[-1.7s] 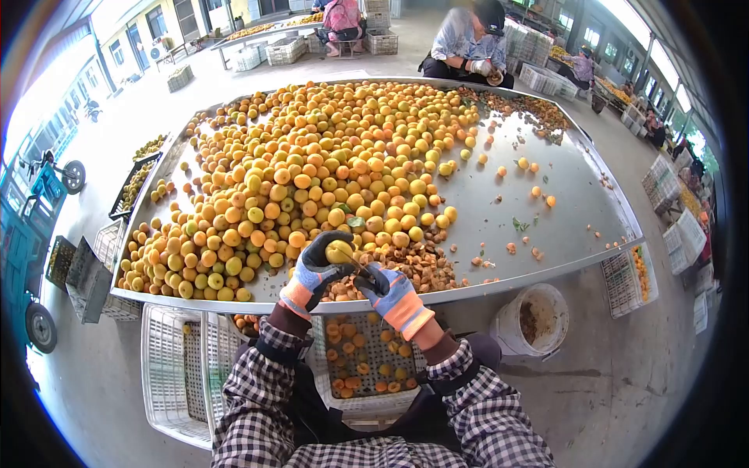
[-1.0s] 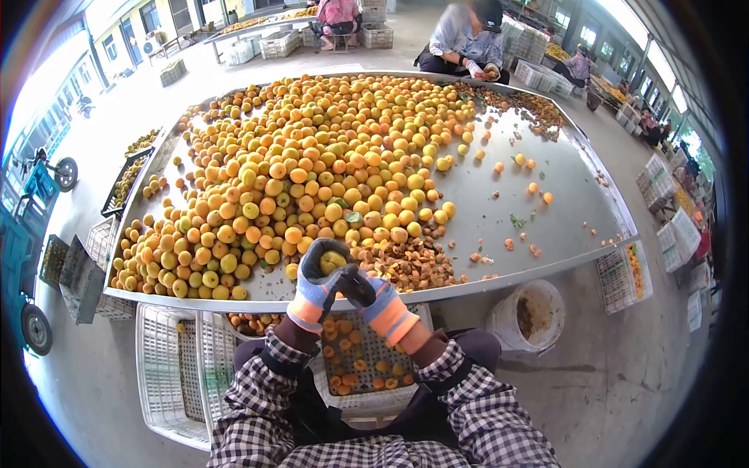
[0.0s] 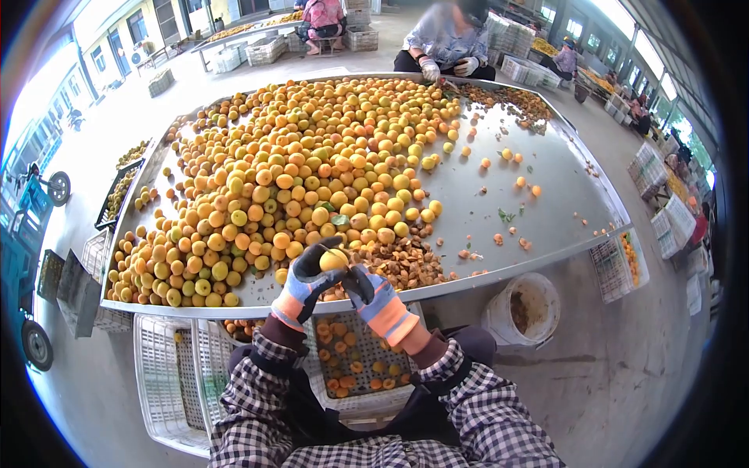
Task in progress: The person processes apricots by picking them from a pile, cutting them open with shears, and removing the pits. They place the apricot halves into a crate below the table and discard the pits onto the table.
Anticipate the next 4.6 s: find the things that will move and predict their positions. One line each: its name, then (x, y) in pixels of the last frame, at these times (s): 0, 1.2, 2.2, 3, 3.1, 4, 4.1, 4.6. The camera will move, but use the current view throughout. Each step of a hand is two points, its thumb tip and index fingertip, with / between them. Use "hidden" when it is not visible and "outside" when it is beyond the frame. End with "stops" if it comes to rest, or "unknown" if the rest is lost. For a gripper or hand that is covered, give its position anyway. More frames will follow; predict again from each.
small curved knife: (350, 268) hidden (372, 296) (441, 246) (436, 244) (437, 227) (435, 225) (422, 219)
yellow-green apricot: (334, 261) (349, 261) (327, 260) (367, 286) (369, 286) (372, 289) (370, 287) (360, 275)
left hand: (340, 265)/(340, 243) (358, 273)/(355, 249) (326, 271)/(333, 247) (380, 291)/(380, 280) (383, 293)/(382, 277) (379, 289)/(377, 270) (378, 288)/(375, 267) (371, 277)/(374, 256)
right hand: (349, 290)/(346, 272) (355, 281)/(363, 250) (386, 318)/(366, 304) (415, 245)/(400, 237) (411, 244)/(400, 232) (426, 221)/(408, 223) (424, 221)/(406, 224) (406, 216)/(394, 225)

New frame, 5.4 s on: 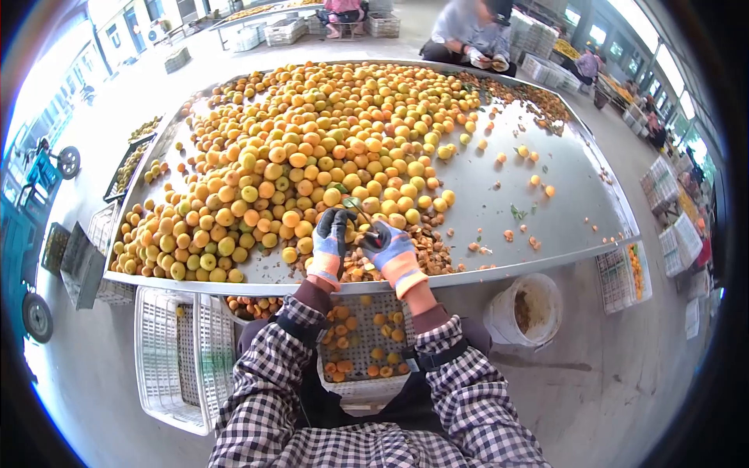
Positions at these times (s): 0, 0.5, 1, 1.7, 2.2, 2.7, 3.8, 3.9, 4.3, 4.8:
small curved knife: (367, 223) (382, 229) (373, 234) (350, 245) (349, 247) (352, 248) (360, 246) (360, 244) hidden hidden
yellow-green apricot: (349, 230) (357, 320) hidden hidden hidden hidden hidden hidden hidden hidden
orange apricot: hidden hidden (299, 214) (330, 231) (331, 235) (341, 234) (352, 237) (351, 236) (352, 235) (357, 242)
left hand: (343, 214)/(349, 214) (355, 277)/(359, 267) (298, 224)/(290, 202) (332, 241)/(336, 221) (331, 243)/(335, 225) (334, 239)/(351, 230) (352, 239)/(363, 232) (352, 240)/(356, 229) (344, 230)/(369, 239) (364, 247)/(360, 228)
right hand: (361, 245)/(368, 229) (373, 242)/(378, 229) (364, 243)/(369, 229) (351, 266)/(353, 244) (347, 269)/(345, 254) (341, 268)/(341, 249) (345, 266)/(347, 251) (350, 266)/(350, 255) (345, 265)/(349, 253) (356, 261)/(365, 237)

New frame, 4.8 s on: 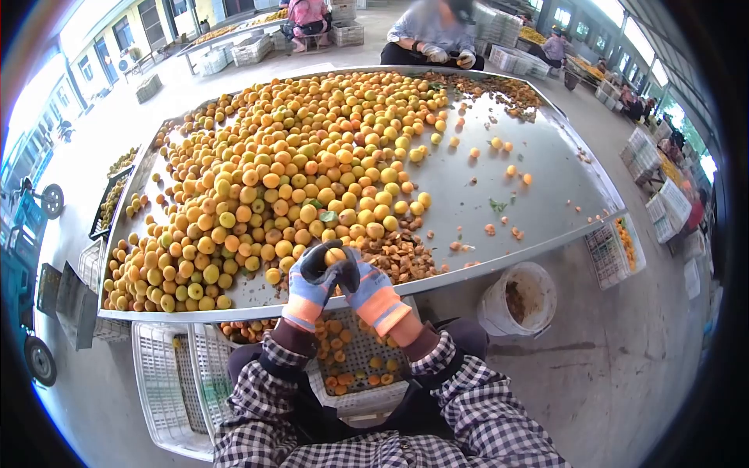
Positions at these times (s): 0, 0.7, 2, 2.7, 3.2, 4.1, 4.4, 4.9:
left hand: (341, 262)/(335, 242) (338, 268)/(338, 249) (341, 272)/(326, 242) (340, 273)/(333, 256) (343, 270)/(332, 251) (342, 270)/(329, 251) (322, 253)/(336, 256) (337, 257)/(338, 255)

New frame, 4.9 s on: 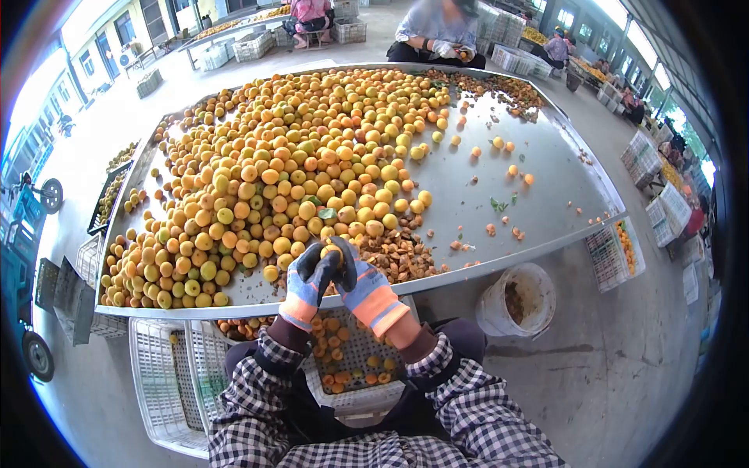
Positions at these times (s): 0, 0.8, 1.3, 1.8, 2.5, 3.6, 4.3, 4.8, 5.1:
small curved knife: hidden (341, 256) (354, 254) (328, 266) (367, 275) (427, 224) (423, 215) (391, 222) (388, 233)
orange apricot: (331, 253) (335, 263) (314, 258) (316, 260) (318, 258) (368, 272) (366, 275) (350, 281) (351, 287)
left hand: (335, 256)/(336, 253) (331, 270)/(335, 260) (309, 257)/(320, 245) (328, 267)/(328, 267) (326, 266)/(326, 245) (371, 288)/(368, 261) (371, 282)/(363, 266) (362, 280)/(365, 268) (365, 293)/(367, 275)
right hand: (333, 272)/(337, 243) (332, 285)/(335, 250) (345, 283)/(342, 253) (333, 278)/(327, 246) (359, 289)/(352, 278) (385, 239)/(389, 220) (372, 241)/(390, 212) (361, 236)/(357, 235) (355, 249)/(353, 244)

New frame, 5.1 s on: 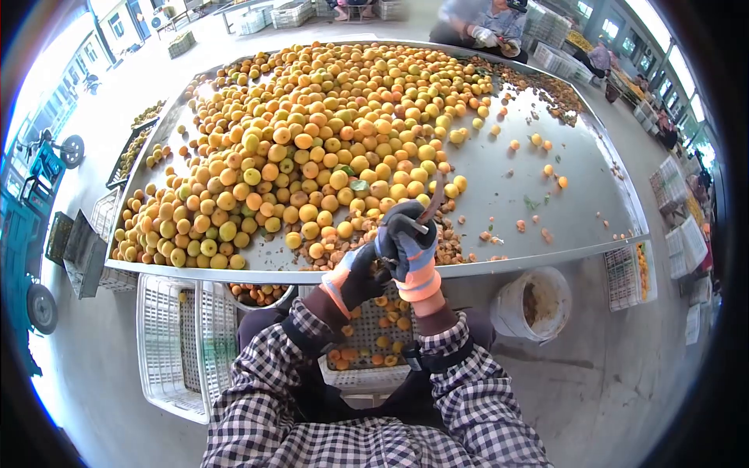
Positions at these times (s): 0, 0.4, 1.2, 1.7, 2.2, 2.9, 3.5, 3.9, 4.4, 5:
small curved knife: (429, 212) (437, 214) (384, 213) (369, 234) (400, 225) (380, 232) (341, 238) stops
orange apricot: (380, 264) (375, 253) (364, 229) (348, 230) (372, 283) hidden hidden hidden hidden hidden
yellow apricot: (294, 240) (294, 240) (294, 240) (294, 240) (294, 240) (296, 236) (316, 224) (315, 228) (319, 228) (321, 230)
left hand: (393, 273)/(399, 254) (364, 220)/(378, 227) (353, 207)/(368, 200) (332, 198)/(356, 196) (377, 266)/(382, 252) (296, 245)/(291, 225) (318, 239)/(320, 210) (319, 244)/(322, 210) (328, 235)/(326, 205) (333, 243)/(337, 217)
right hand: (393, 225)/(391, 219) (394, 214)/(399, 206) (351, 236)/(360, 214) (346, 248)/(355, 216) (389, 234)/(400, 212) (373, 240)/(383, 226) (346, 259)/(347, 245) (343, 264)/(346, 248) (345, 265)/(347, 247) (347, 266)/(346, 254)

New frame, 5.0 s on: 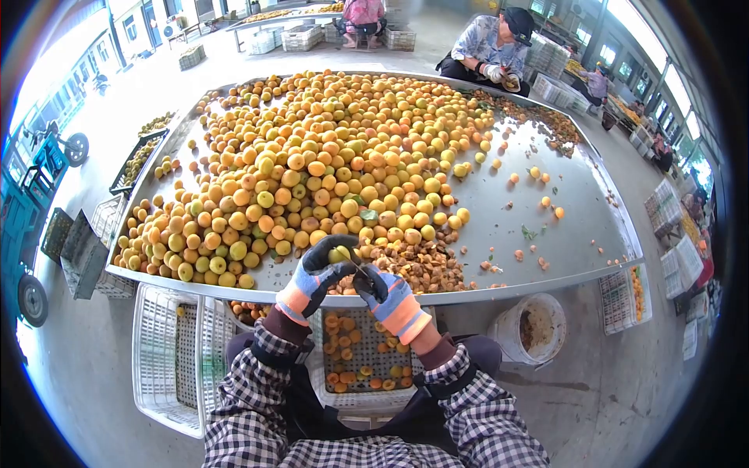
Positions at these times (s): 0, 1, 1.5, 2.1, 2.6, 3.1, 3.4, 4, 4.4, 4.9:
small curved knife: (357, 264) hidden hidden hidden (407, 243) (421, 270) (487, 246) (470, 234) (447, 224) (450, 223)
yellow apricot: (339, 255) (359, 252) (370, 252) (381, 254) (375, 256) (365, 256) (395, 281) (399, 278) (386, 274) (395, 259)
left hand: (351, 268)/(354, 244) (360, 251)/(378, 247) (367, 247)/(385, 253) (379, 253)/(381, 247) (376, 257)/(389, 248) (372, 266)/(378, 249) (406, 287)/(410, 276) (407, 286)/(407, 271) (395, 283)/(393, 268) (403, 268)/(393, 255)
right hand: (360, 291)/(359, 279) (360, 287)/(362, 270) (363, 278)/(369, 264) (379, 272)/(399, 235) (393, 264)/(393, 240) (411, 283)/(403, 262) (459, 240)/(448, 233) (452, 231)/(439, 228) (420, 228)/(416, 224) (438, 212)/(431, 220)

